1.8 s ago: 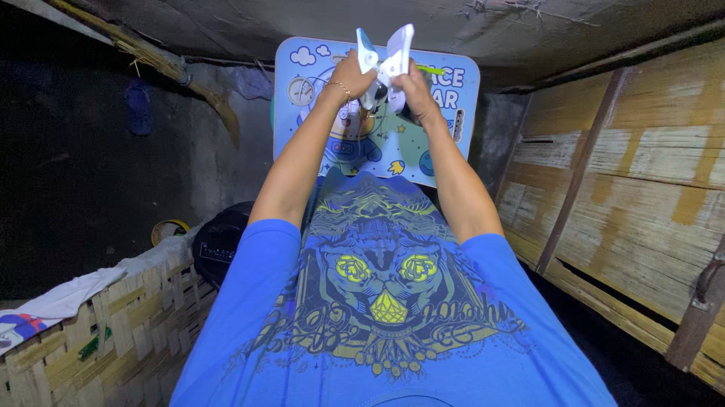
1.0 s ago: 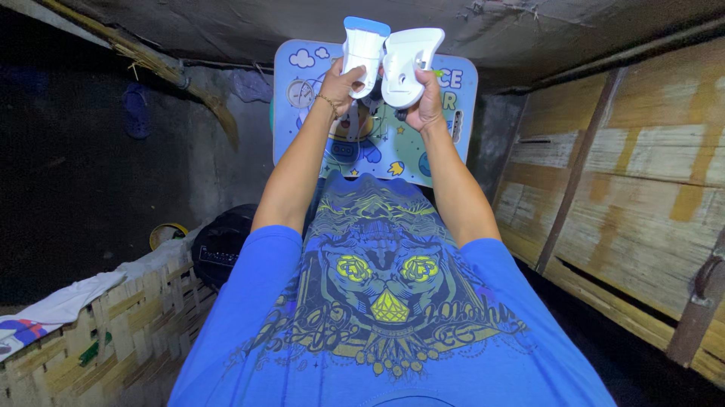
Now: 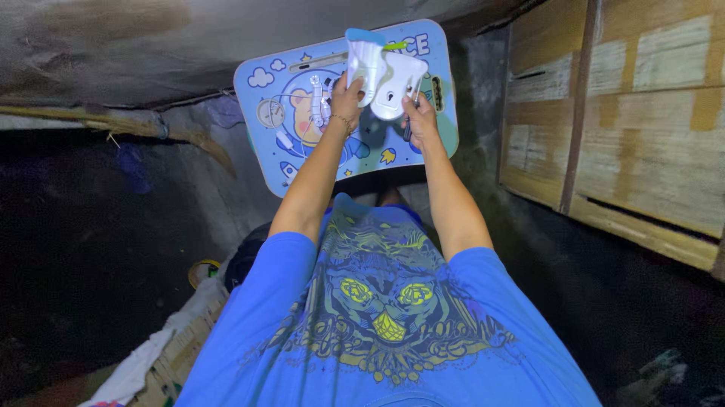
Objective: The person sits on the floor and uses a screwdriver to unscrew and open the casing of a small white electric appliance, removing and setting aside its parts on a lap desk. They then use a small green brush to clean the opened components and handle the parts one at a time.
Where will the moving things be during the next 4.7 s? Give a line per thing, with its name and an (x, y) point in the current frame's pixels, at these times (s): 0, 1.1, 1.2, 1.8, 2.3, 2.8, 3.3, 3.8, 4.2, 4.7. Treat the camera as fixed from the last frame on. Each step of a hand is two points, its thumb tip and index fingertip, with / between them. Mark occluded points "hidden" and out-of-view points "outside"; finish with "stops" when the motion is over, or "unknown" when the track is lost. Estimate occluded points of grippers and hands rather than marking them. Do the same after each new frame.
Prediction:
white clamp half with blue tip: (364, 63) (361, 89) (358, 90) (355, 95) (355, 95) (360, 84) (321, 67) (313, 67) (330, 62) (328, 64)
wide white clamp half: (398, 85) (409, 123) (406, 123) (401, 126) (397, 125) (392, 131) stops
dark-handled screwdriver: (408, 128) (405, 138) (402, 138) hidden hidden hidden (344, 96) stops
left hand: (366, 68)/(364, 56) (367, 94)/(352, 78) (364, 95)/(350, 80) (359, 99)/(346, 88) (359, 103)/(348, 88) (360, 90)/(355, 81) (286, 62)/(311, 59) (280, 61)/(306, 54) (301, 57)/(319, 46) (302, 61)/(318, 51)
right hand: (399, 88)/(400, 88) (394, 101)/(395, 97) (390, 103)/(391, 99) (396, 111)/(397, 105) (401, 114)/(400, 114) (392, 90)/(398, 75) (343, 107)/(345, 87) (345, 107)/(344, 91) (351, 98)/(352, 85) (353, 102)/(354, 89)

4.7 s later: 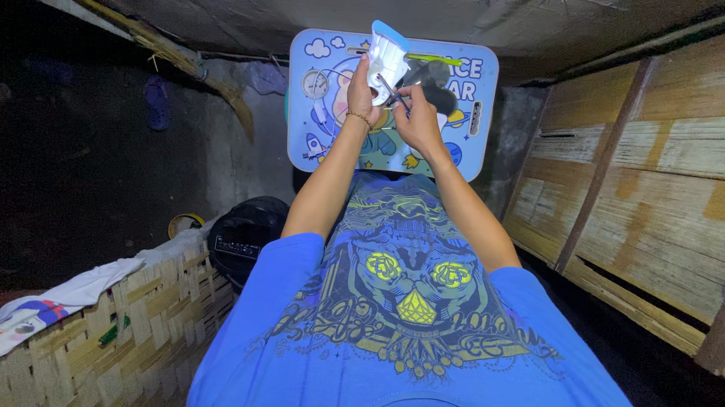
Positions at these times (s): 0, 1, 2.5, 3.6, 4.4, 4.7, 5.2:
white clamp half with blue tip: (385, 62) (387, 64) (390, 53) (386, 84) (380, 60) (378, 58) (384, 60)
dark-handled screwdriver: (393, 93) (391, 91) (389, 78) (386, 94) (392, 85) stops
left hand: (363, 50)/(380, 47) (368, 52)/(377, 59) (369, 31)/(396, 37) (385, 57)/(385, 82) (361, 35)/(388, 38) (359, 33)/(387, 38) (373, 40)/(389, 49)
right hand: (397, 103)/(402, 92) (394, 101)/(399, 93) (397, 95)/(393, 80) (407, 100)/(389, 92) (395, 97)/(400, 84) stops

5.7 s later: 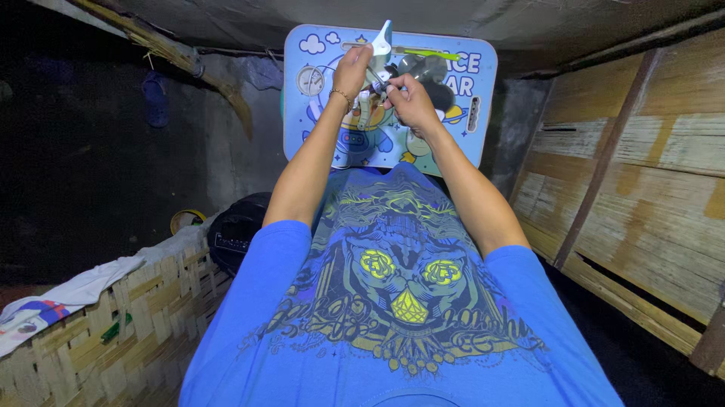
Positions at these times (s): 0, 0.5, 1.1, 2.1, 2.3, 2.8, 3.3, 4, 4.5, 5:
white clamp half with blue tip: (379, 52) (373, 71) (382, 59) (378, 62) (380, 62) (370, 98) (371, 78) (372, 51) stops
dark-handled screwdriver: (379, 83) (384, 94) (382, 84) (384, 86) (382, 85) (380, 101) (379, 90) (385, 88) (381, 82) (377, 82)
left hand: (373, 40)/(373, 46) (364, 56)/(370, 62) (372, 40)/(381, 48) (360, 42)/(376, 58) (362, 42)/(378, 58) (375, 75)/(371, 84) (362, 51)/(369, 63) (347, 40)/(366, 44) stops
right hand: (388, 89)/(387, 84) (382, 98)/(386, 94) (387, 85)/(386, 86) (385, 93)/(388, 84) (386, 97)/(386, 88) (393, 110)/(387, 101) (391, 100)/(387, 80) (386, 96)/(393, 84) (386, 92)/(389, 82) (382, 92)/(384, 82)

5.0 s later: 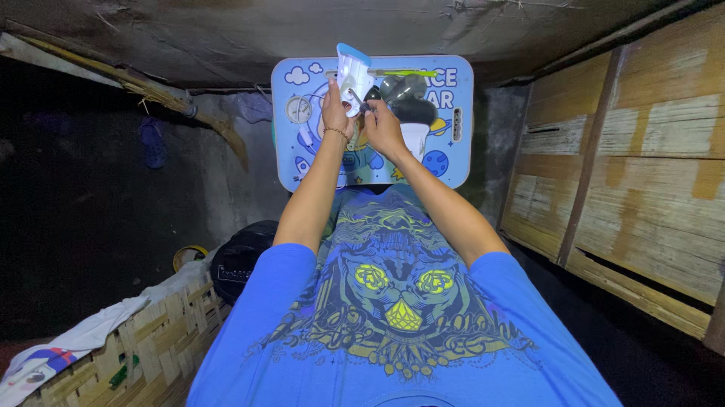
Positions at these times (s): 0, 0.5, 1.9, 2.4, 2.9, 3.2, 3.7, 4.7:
white clamp half with blue tip: (352, 77) (355, 77) (360, 93) (359, 106) (352, 110) (353, 80) (355, 73) (352, 70)
dark-handled screwdriver: (361, 103) (363, 100) (363, 103) (362, 112) (361, 113) (379, 99) (367, 102) (363, 99)
left hand: (328, 72)/(345, 73) (333, 71)/(347, 73) (341, 70)/(353, 90) (352, 81)/(349, 102) (354, 87)/(347, 105) (332, 67)/(349, 71) (330, 66)/(348, 64) (329, 70)/(343, 61)
right hand: (367, 112)/(368, 102) (367, 109)/(369, 101) (380, 114)/(371, 103) (378, 109)/(366, 109) (370, 118)/(359, 113) (381, 99)/(377, 102) (368, 113)/(374, 98) (365, 107)/(368, 93)

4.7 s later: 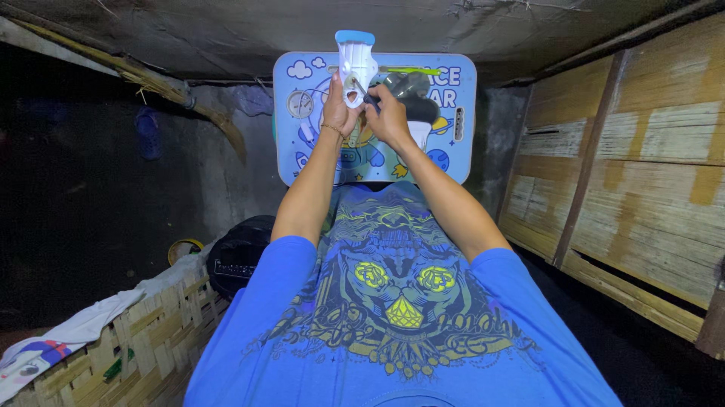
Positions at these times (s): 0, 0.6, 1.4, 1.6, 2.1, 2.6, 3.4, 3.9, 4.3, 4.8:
white clamp half with blue tip: (356, 67) (359, 74) (360, 88) (358, 89) (356, 76) (353, 67) (348, 65) (347, 65) (350, 66) (354, 69)
left hand: (333, 65)/(347, 57) (336, 64)/(355, 65) (352, 70)/(363, 79) (349, 69)/(361, 77) (334, 64)/(354, 65) (328, 57)/(353, 58) (324, 56)/(347, 56) (323, 57)/(345, 55) (328, 59)/(345, 58) (328, 62)/(345, 61)

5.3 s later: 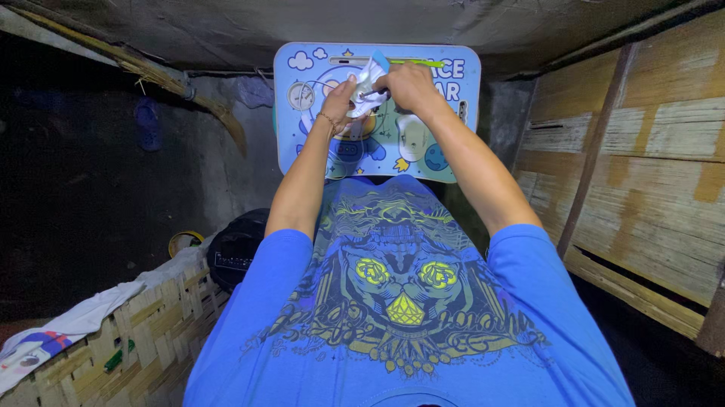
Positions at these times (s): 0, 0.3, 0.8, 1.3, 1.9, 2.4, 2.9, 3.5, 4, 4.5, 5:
white clamp half with blue tip: (368, 85) (367, 87) (359, 68) (348, 69) (348, 65) (347, 65) (352, 71) (357, 75) (364, 95) (347, 70) (341, 71)
dark-handled screwdriver: (377, 88) (371, 92) (383, 77) (367, 89) (364, 87) (365, 89) (361, 88) (367, 91) (368, 101) (382, 93) (376, 118)
left hand: (357, 68)/(369, 76) (358, 70)/(367, 79) (345, 55)/(357, 53) (326, 56)/(346, 54) (330, 55)/(340, 51) (331, 57)/(335, 52) (336, 65)/(340, 61) (338, 66)/(355, 66) (357, 76)/(365, 84) (331, 58)/(350, 56) (323, 63)/(338, 56)
right hand: (387, 89)/(375, 86) (381, 90)/(370, 93) (374, 88)/(378, 88) (374, 94)/(375, 89) (369, 96)/(375, 90) (367, 94)/(374, 91) (369, 86)/(376, 90) (377, 98)/(376, 90) (372, 94)/(370, 95) (381, 85)/(389, 93) (373, 95)/(369, 104)

